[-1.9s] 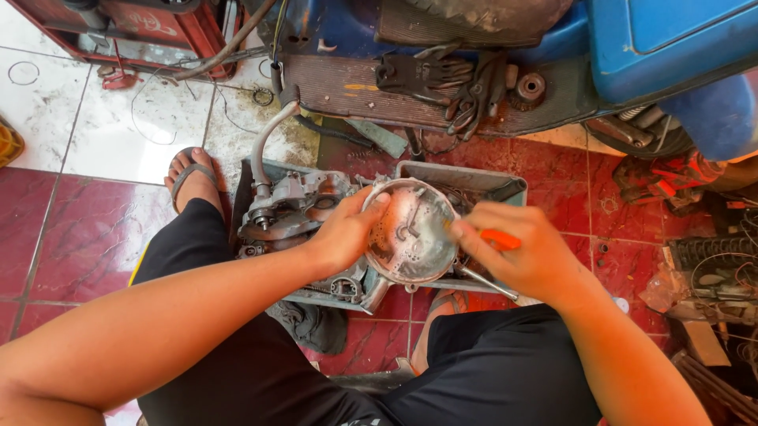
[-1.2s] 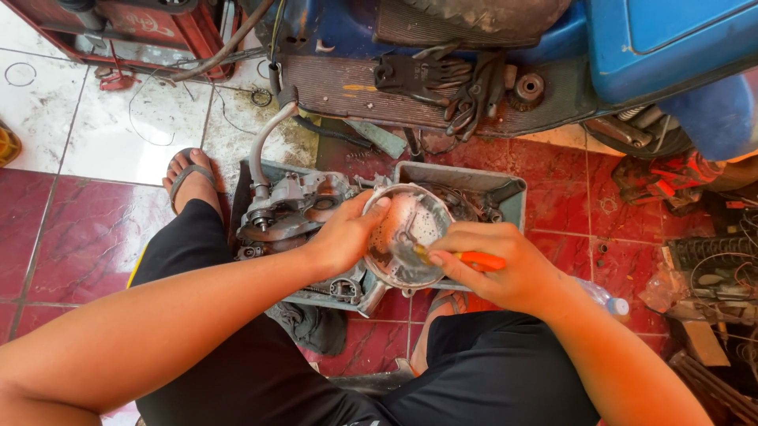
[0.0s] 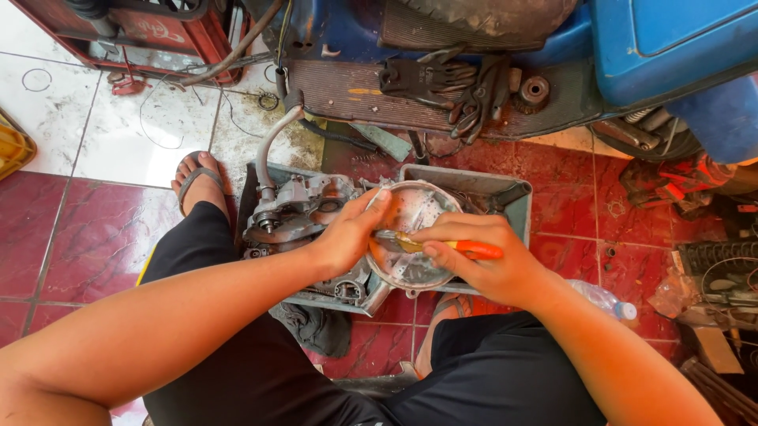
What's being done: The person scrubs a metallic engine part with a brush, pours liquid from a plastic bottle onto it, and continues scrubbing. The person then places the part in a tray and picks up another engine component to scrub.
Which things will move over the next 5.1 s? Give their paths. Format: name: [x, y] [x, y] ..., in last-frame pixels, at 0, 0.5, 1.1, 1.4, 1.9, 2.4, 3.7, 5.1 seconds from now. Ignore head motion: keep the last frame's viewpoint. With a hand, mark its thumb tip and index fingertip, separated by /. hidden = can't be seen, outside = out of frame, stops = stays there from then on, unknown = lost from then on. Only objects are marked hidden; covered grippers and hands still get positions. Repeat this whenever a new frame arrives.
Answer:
orange-handled brush: [438, 246] [445, 237] [473, 219] [467, 238] [463, 224] [468, 224] [435, 255] [465, 238]
left hand: [392, 190]/[413, 202] [379, 188]/[396, 188] [379, 186]/[387, 186] [375, 180]/[376, 180] [379, 184]/[377, 183] [379, 186]/[381, 187] [379, 192]/[393, 191] [382, 194]/[396, 194]
right hand: [429, 242]/[411, 241] [427, 234]/[413, 224] [455, 212]/[444, 202] [450, 231]/[449, 244] [447, 219]/[443, 220] [452, 220]/[447, 212] [419, 256]/[407, 258] [445, 226]/[453, 236]

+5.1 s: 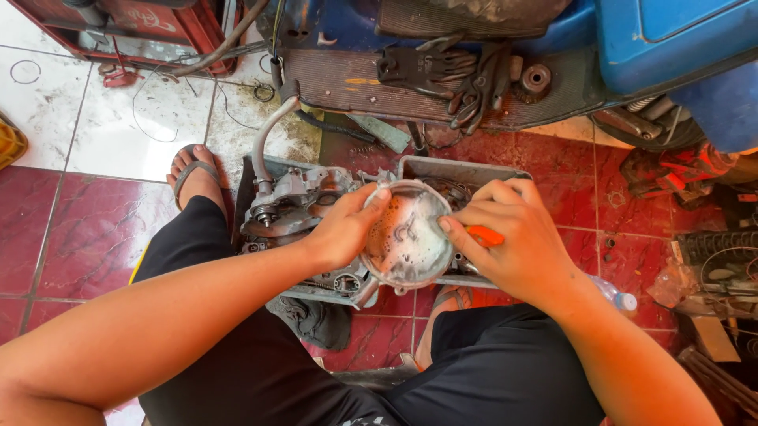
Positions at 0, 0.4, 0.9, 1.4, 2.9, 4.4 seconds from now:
orange-handled brush: [467, 232] [450, 229] [441, 239] [455, 248] [463, 227] [439, 230]
left hand: [381, 187]/[395, 187] [389, 188]/[409, 195] [395, 184]/[417, 189] [387, 192]/[402, 193] [388, 182]/[388, 184] [383, 191]/[395, 200]
right hand: [446, 220]/[454, 230] [436, 222]/[425, 210] [422, 235]/[410, 224] [433, 242]/[434, 258] [445, 221]/[451, 224] [424, 229]/[416, 224]

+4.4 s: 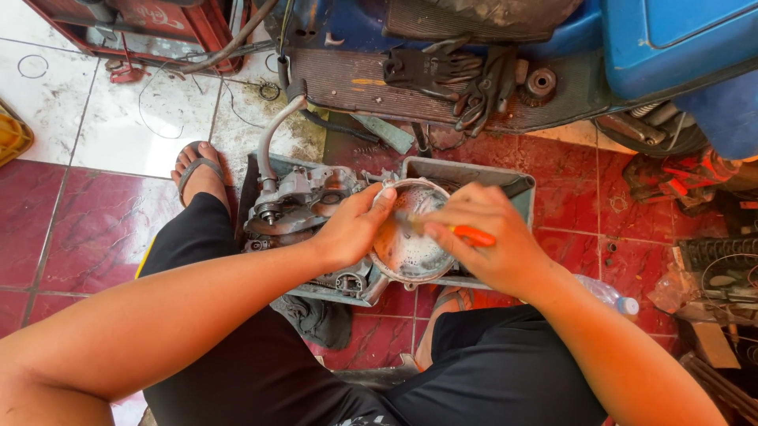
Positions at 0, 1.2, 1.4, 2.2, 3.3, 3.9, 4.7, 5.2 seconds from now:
orange-handled brush: [445, 228] [464, 233] [466, 220] [461, 217] [476, 231] [462, 237] [444, 240] [458, 247]
left hand: [389, 190]/[400, 199] [383, 193]/[394, 201] [380, 190]/[394, 195] [383, 182]/[399, 188] [385, 185]/[392, 189] [390, 184]/[388, 196] [390, 179]/[389, 198] [388, 178]/[385, 194]
right hand: [431, 227]/[422, 223] [445, 222]/[450, 238] [450, 207]/[444, 210] [445, 214]/[434, 195] [459, 222]/[464, 229] [442, 234]/[440, 243] [423, 238]/[414, 250] [439, 246]/[440, 251]

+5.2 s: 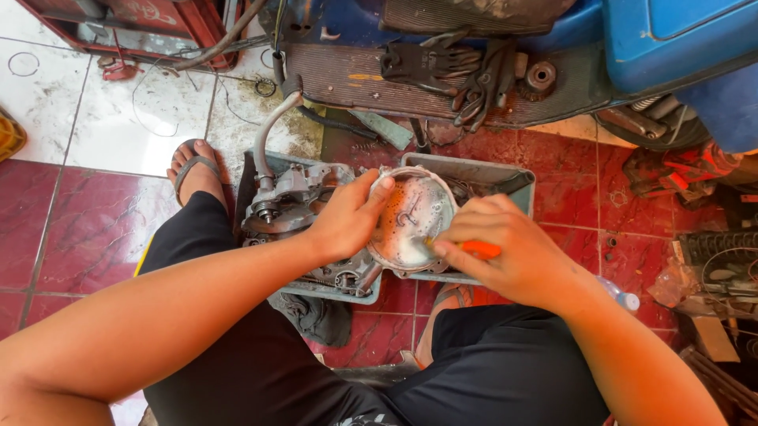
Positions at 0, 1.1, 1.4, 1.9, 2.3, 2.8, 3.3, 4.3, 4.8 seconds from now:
round metal engine cover: [411, 220] [417, 226] [419, 226] [420, 228] [422, 232] [415, 222] [415, 220] [409, 211] [410, 216]
orange-handled brush: [457, 246] [468, 213] [455, 215] [453, 223] [465, 218] [476, 217] [454, 233] [458, 215] [456, 227]
left hand: [385, 175]/[383, 191] [373, 179]/[384, 188] [375, 181]/[388, 188] [382, 181]/[400, 189] [382, 184]/[399, 193] [383, 182]/[383, 184] [395, 185]/[386, 190] [387, 179]/[375, 182] [387, 185]/[382, 186]
right hand: [438, 246]/[438, 250] [448, 211]/[438, 200] [440, 208]/[433, 204] [439, 216]/[428, 210] [445, 213]/[437, 204] [453, 214]/[452, 208] [435, 230]/[440, 232] [437, 209]/[444, 203] [434, 223]/[441, 226]

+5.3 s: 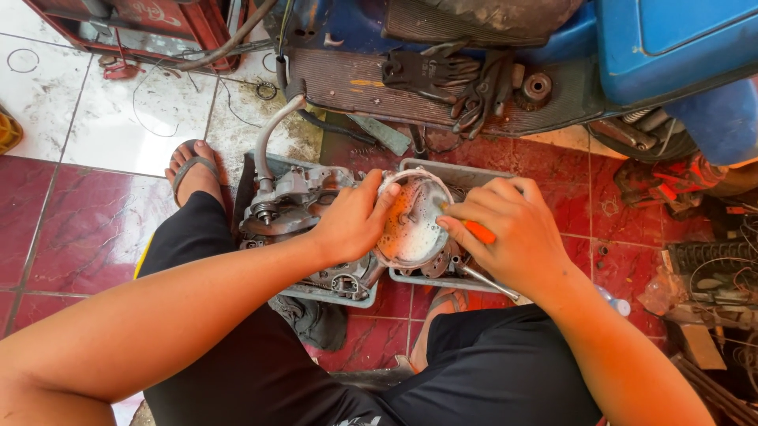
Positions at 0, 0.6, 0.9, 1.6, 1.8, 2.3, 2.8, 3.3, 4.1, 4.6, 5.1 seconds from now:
round metal engine cover: [412, 219] [416, 214] [420, 231] [419, 228] [418, 236] [418, 221] stops
orange-handled brush: [463, 222] [463, 219] [460, 223] [463, 226] [457, 231] [447, 236] [467, 216] [443, 252] [446, 243] [461, 222] [463, 226]
left hand: [395, 187]/[384, 197] [394, 181]/[385, 184] [400, 187]/[395, 203] [384, 181]/[397, 192] [397, 185]/[410, 203] [376, 177]/[392, 193] [377, 177]/[390, 187] [380, 178]/[388, 189] [396, 190]/[385, 201] stops
right hand: [440, 218]/[450, 216] [447, 212]/[456, 219] [441, 217]/[440, 209] [442, 222]/[433, 206] [437, 234]/[421, 218] [431, 240]/[423, 228] [450, 211]/[439, 197] [425, 253]/[414, 251] [432, 238]/[421, 248] [445, 220]/[447, 214] [448, 217]/[449, 221]

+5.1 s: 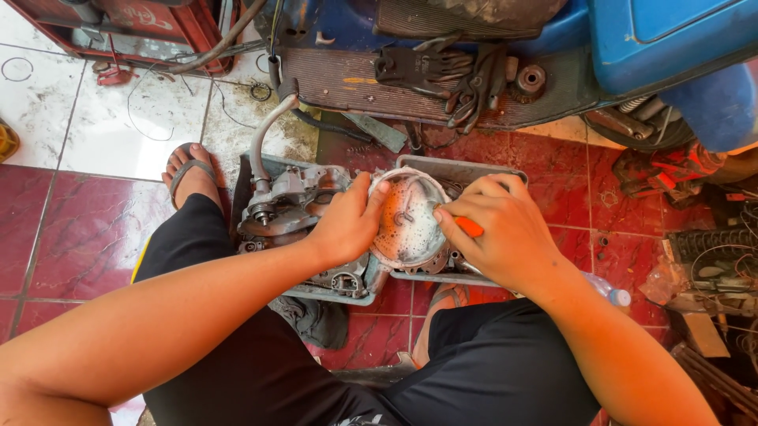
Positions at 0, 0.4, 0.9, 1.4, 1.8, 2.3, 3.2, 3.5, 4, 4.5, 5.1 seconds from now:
orange-handled brush: [456, 220] [447, 229] [466, 203] [428, 233] [436, 233] [447, 230] [455, 199] [459, 220] stops
left hand: [384, 183]/[375, 201] [388, 185]/[376, 197] [391, 183]/[384, 198] [373, 170]/[386, 195] [384, 171]/[374, 175] [388, 173]/[374, 171] [381, 172]/[370, 173] [388, 179]/[377, 179] [382, 181]/[374, 196] [380, 173]/[372, 190] [380, 173]/[372, 191]
right hand: [440, 212]/[443, 215] [432, 222]/[436, 238] [449, 196]/[447, 196] [416, 238]/[402, 222] [425, 239]/[407, 225] [433, 225]/[415, 218] [441, 200]/[431, 185] [446, 211]/[444, 224] [443, 217]/[444, 222] [443, 204]/[445, 200] [441, 209]/[444, 210]

